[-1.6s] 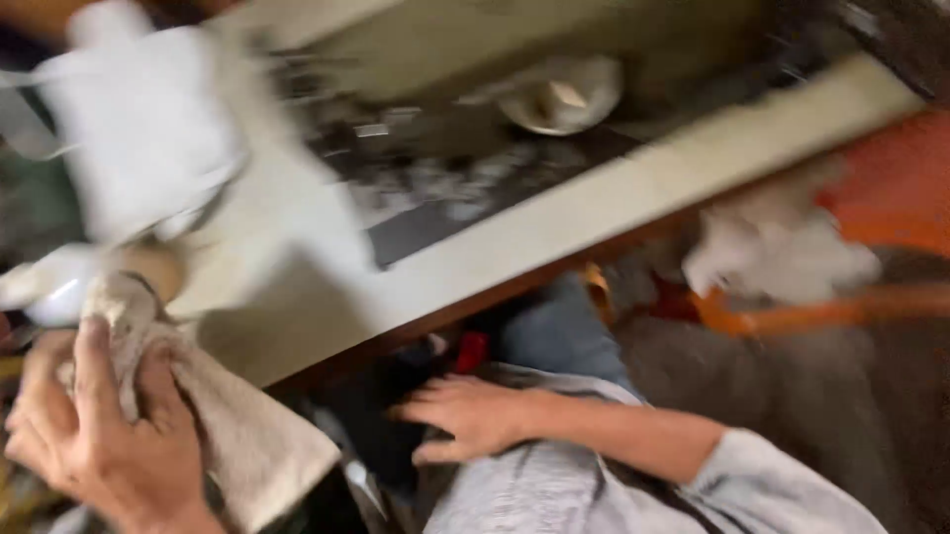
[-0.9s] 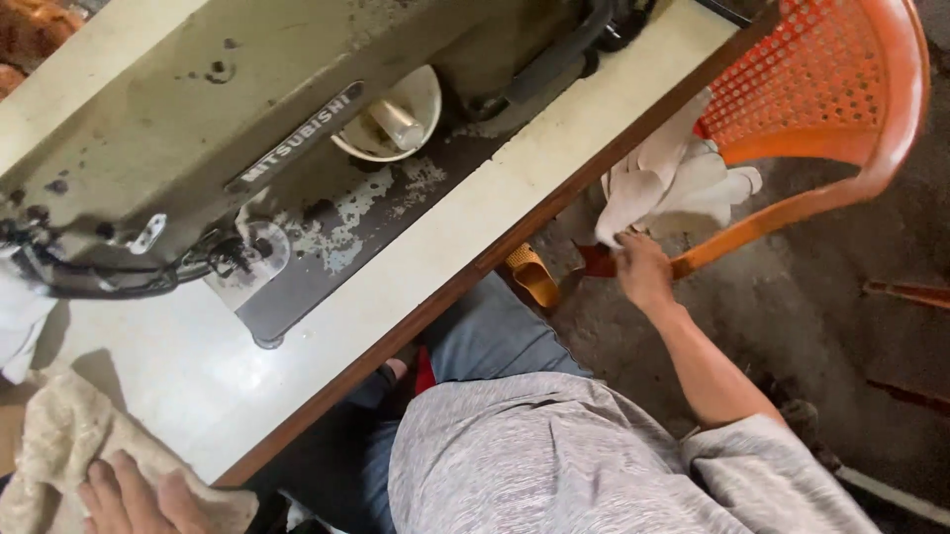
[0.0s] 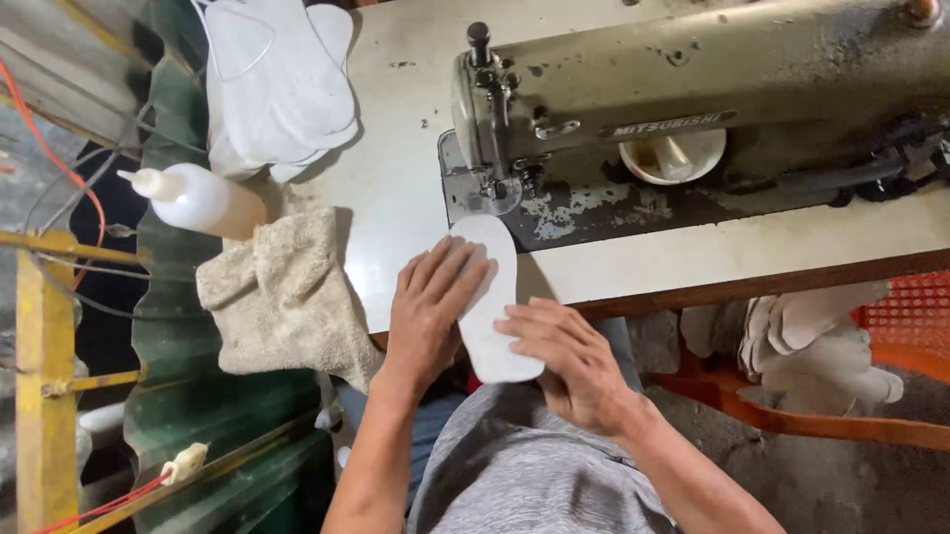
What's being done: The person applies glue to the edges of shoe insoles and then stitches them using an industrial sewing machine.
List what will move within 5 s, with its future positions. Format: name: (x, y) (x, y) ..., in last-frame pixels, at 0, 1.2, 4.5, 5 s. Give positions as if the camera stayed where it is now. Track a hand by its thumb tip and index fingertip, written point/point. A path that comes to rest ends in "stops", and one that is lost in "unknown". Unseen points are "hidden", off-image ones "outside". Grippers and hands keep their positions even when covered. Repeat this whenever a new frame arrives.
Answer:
white shoe insole: (493, 297) (493, 286) (488, 278) (487, 279)
left hand: (467, 291)/(491, 262) (465, 269)/(494, 238) (456, 284)/(489, 227) (461, 296)/(485, 223)

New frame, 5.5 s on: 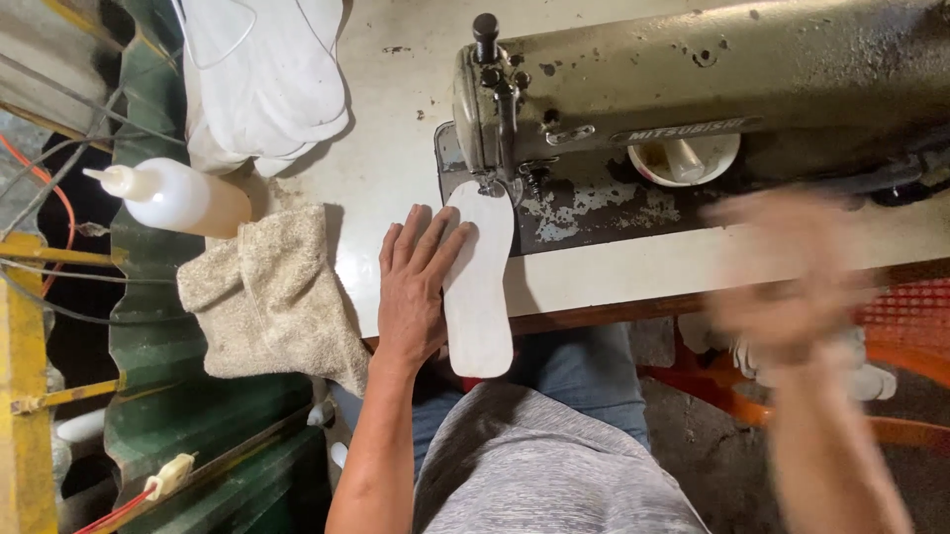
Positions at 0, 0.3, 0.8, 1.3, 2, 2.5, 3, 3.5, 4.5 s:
white shoe insole: (478, 279) (484, 273) (486, 265) (486, 253) (488, 238) (486, 227) (484, 218) (485, 208) (483, 198)
left hand: (483, 282)/(466, 223) (448, 256)/(475, 218) (444, 258)/(467, 227) (459, 261)/(468, 228) (468, 262)/(469, 228) (481, 264)/(470, 229) (494, 274)/(476, 231) stops
right hand: (749, 271)/(767, 238) (510, 281)/(495, 245) (517, 276)/(498, 243) (519, 276)/(501, 246) (532, 271)/(504, 247) (534, 272)/(503, 250) (533, 275)/(503, 254) (533, 275)/(505, 254) (528, 272)/(508, 247)

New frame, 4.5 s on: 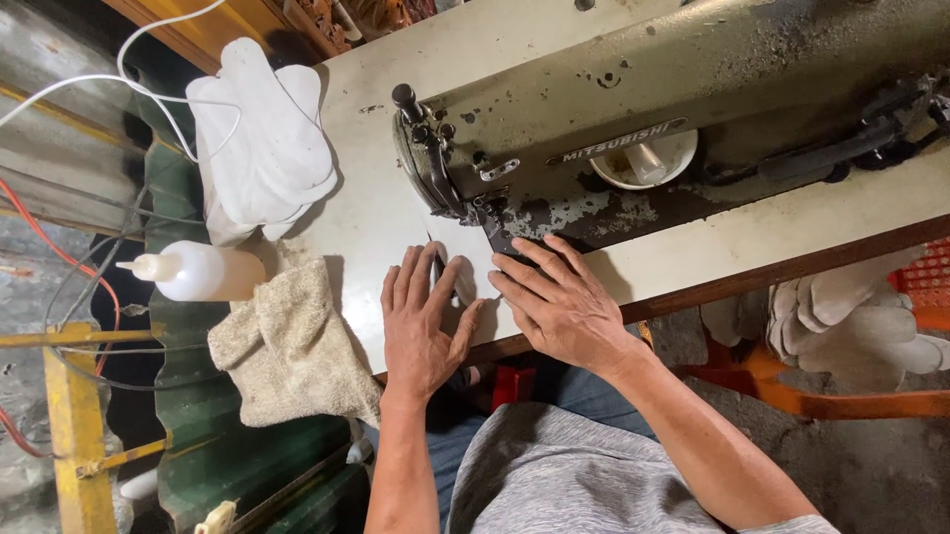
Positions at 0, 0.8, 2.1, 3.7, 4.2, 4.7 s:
white shoe insole: (457, 234) (461, 228) (453, 231) (435, 239) (473, 241) (479, 272)
left hand: (484, 301)/(461, 262) (436, 315)/(412, 279) (442, 224)/(447, 206) (467, 282)/(460, 254) unknown
right hand: (508, 297)/(486, 277) (487, 328)/(485, 260) (472, 295)/(484, 249) (489, 287)/(497, 236) (508, 282)/(503, 254) (508, 280)/(501, 242)

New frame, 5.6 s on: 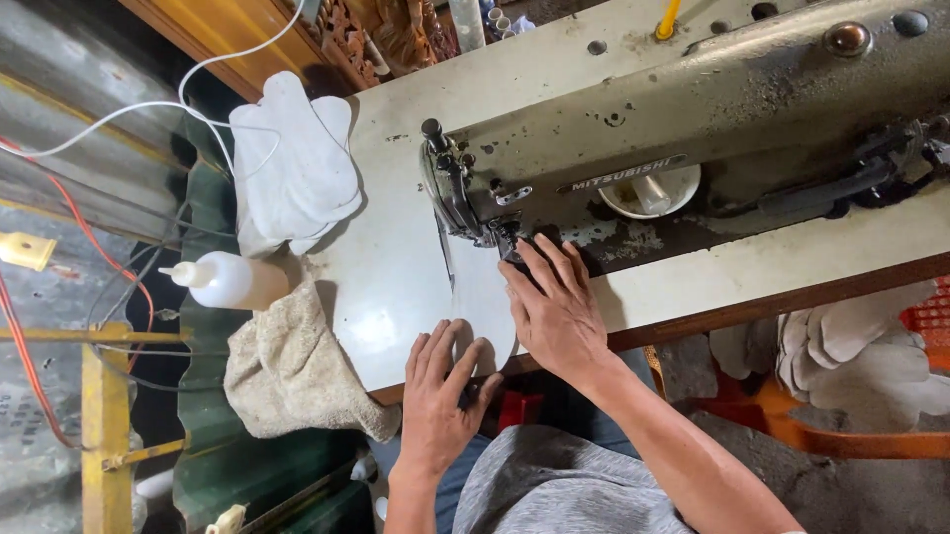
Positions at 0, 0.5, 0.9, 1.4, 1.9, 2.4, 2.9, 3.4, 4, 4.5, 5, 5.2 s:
white shoe insole: (479, 289) (479, 280) (478, 269) (481, 259) (475, 258) (470, 257) (467, 253) (463, 253) (512, 252) (495, 252) (469, 223) (464, 220)
left hand: (498, 377)/(482, 339) (491, 364)/(480, 333) (489, 354)/(478, 321) (486, 345)/(474, 307) (487, 334)/(467, 292) (478, 321)/(462, 288) (480, 310)/(467, 266) (474, 308)/(470, 272) (487, 298)/(480, 268) (486, 293)/(470, 256) (473, 282)/(453, 245) (478, 275)/(459, 237)
right hand: (512, 289)/(501, 263) (515, 287)/(504, 262) (518, 289)/(505, 264) (511, 290)/(507, 268) (507, 290)/(506, 270) (505, 290)/(504, 271) (500, 289)/(498, 267) (496, 288)/(498, 265) (673, 391)/(668, 404) (815, 343)/(851, 338) (898, 359)/(898, 357) unknown

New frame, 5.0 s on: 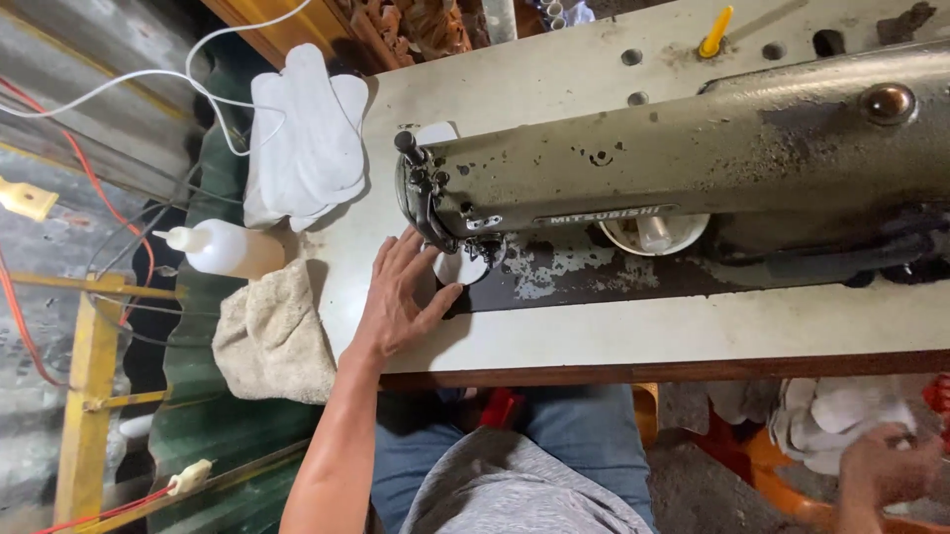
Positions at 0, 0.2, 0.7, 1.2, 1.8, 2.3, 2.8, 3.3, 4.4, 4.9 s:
white shoe insole: (453, 230) (450, 226) (416, 197) (402, 171) (402, 171) (402, 171) (402, 171) (402, 171) (299, 142) (304, 167)
white shoe insole: hidden hidden (480, 371) (447, 336) (449, 324) (454, 329) (467, 324) (465, 316) (452, 289) (449, 278)
left hand: (456, 286)/(444, 245) (463, 279)/(452, 237) (442, 273)/(437, 230) (428, 311)/(448, 289) (433, 297)/(453, 278) (431, 288)/(450, 269) (427, 285)/(442, 253) (433, 262)/(432, 225) (285, 214)/(282, 194) (330, 267)/(303, 220)

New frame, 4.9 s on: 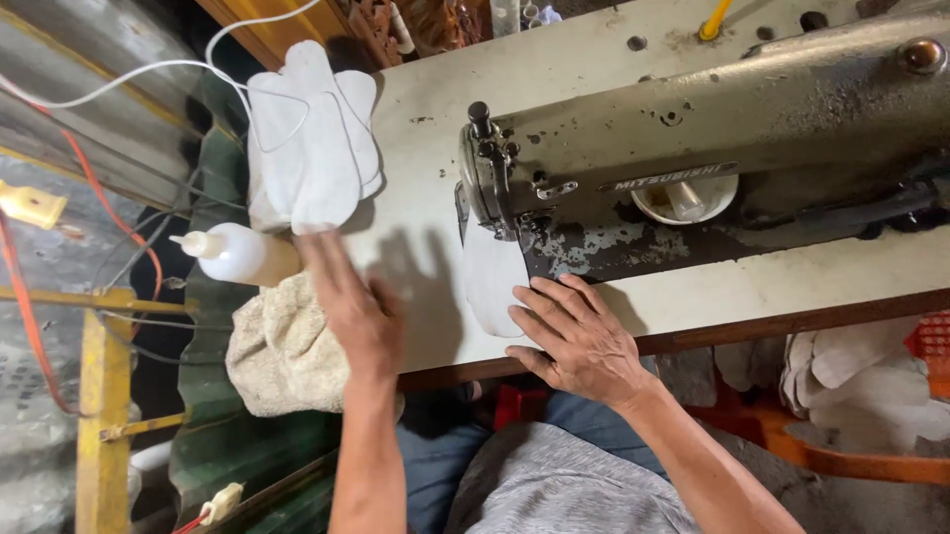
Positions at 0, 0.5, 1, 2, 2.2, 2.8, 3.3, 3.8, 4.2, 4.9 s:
white shoe insole: (494, 267) (498, 268) (488, 245) (468, 199) (450, 199) (445, 276) (476, 281) (485, 281) (485, 282) (492, 276)
left hand: (367, 267)/(341, 218) (498, 313)/(487, 266) (478, 252)/(484, 220) (484, 250)/(482, 217) (486, 254)/(478, 222) (493, 294)/(482, 263) (491, 338)/(480, 302) (489, 374)/(479, 341) (493, 373)/(489, 341) (500, 359)/(498, 332)
right hand: (507, 346)/(507, 311) (505, 345)/(505, 302) (497, 348)/(501, 287) (493, 326)/(511, 268) (493, 323)/(515, 264) (495, 324)/(515, 266) (502, 316)/(520, 265) (517, 306)/(517, 265) stops

